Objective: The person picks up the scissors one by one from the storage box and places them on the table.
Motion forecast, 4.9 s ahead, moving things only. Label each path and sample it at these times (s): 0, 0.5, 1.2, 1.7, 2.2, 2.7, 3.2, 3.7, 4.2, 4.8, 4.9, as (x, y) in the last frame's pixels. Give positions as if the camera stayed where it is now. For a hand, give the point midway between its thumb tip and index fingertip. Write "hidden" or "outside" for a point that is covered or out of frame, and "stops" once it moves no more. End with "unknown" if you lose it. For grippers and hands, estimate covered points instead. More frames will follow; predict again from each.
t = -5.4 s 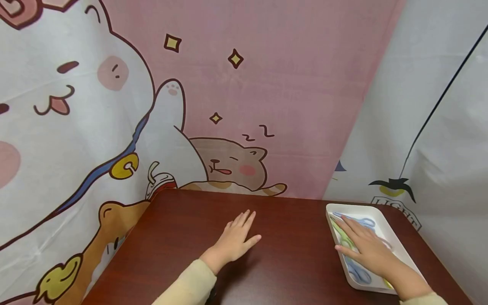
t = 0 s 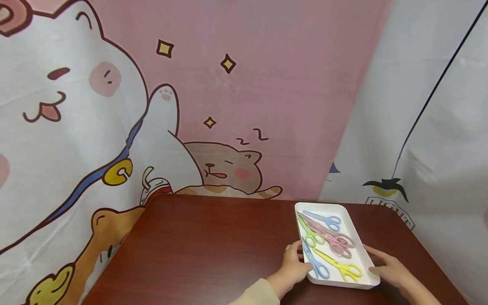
white plastic tray: (335, 244) (326, 244) (313, 242) (303, 242) (294, 241) (285, 240) (279, 239) (275, 239) stops
left hand: (314, 255) (304, 254) (290, 254) (280, 253) (270, 252) (263, 251) (256, 251) (252, 250) (250, 250) (265, 252) (265, 253)
right hand: (372, 260) (363, 259) (349, 257) (339, 255) (330, 254) (321, 254) (314, 254) (310, 253) stops

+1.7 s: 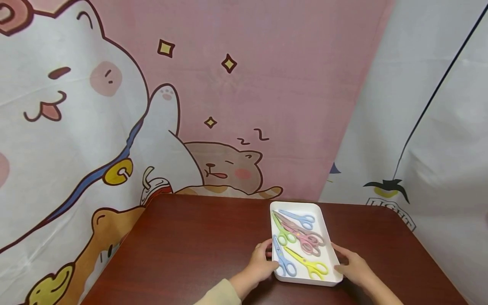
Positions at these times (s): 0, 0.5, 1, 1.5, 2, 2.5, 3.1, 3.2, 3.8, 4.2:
white plastic tray: (303, 242) (294, 242) (285, 240) (279, 240) (275, 240) stops
left hand: (280, 254) (271, 253) (263, 252) (256, 251) (252, 250) (251, 251) (265, 253) stops
right hand: (339, 256) (330, 255) (322, 255) (315, 254) (311, 254) (309, 254) (309, 253) (309, 253) (307, 251) (291, 240)

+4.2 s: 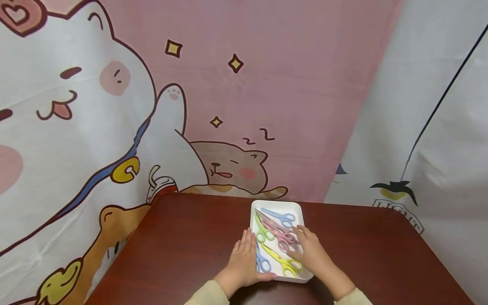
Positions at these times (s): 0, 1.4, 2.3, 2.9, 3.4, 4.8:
small pink scissors: (281, 234) (277, 231) (278, 225) (288, 219) (301, 219) (321, 226)
right hand: (295, 241) (285, 242) (288, 232) (296, 228) (308, 228) (328, 233)

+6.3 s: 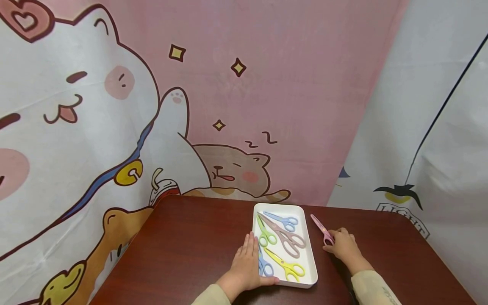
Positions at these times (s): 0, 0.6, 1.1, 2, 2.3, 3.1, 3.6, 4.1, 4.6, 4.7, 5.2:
right hand: (333, 241) (332, 242) (332, 240) (331, 240) (331, 237) (315, 227) (299, 231) (288, 235) (284, 239) (285, 241) (288, 243)

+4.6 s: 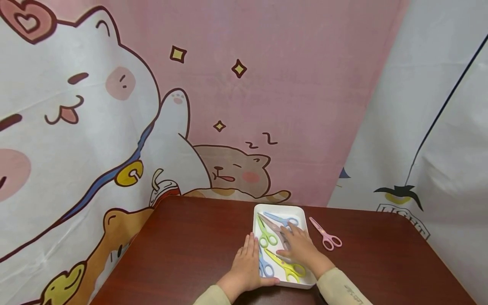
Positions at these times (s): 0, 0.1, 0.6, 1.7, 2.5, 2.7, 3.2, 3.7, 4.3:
large pale pink scissors: (280, 233) (280, 233) (280, 233) (279, 235) (278, 227) (279, 223) (281, 218) (287, 216) (294, 216)
right hand: (284, 240) (285, 242) (288, 244) (289, 247) (290, 240) (289, 236) (290, 232) (297, 230) (304, 231)

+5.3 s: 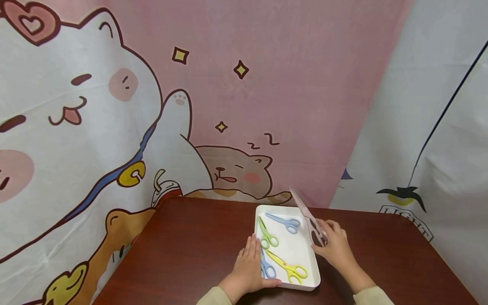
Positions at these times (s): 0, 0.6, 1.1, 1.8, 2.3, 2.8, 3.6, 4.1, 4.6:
large pale pink scissors: (311, 218) (319, 218) (324, 218) (335, 220) (341, 221) (350, 223) (355, 227) (354, 229) (354, 234)
right hand: (321, 233) (330, 235) (334, 235) (346, 238) (355, 240) (363, 242) (370, 244) (369, 245) (369, 249)

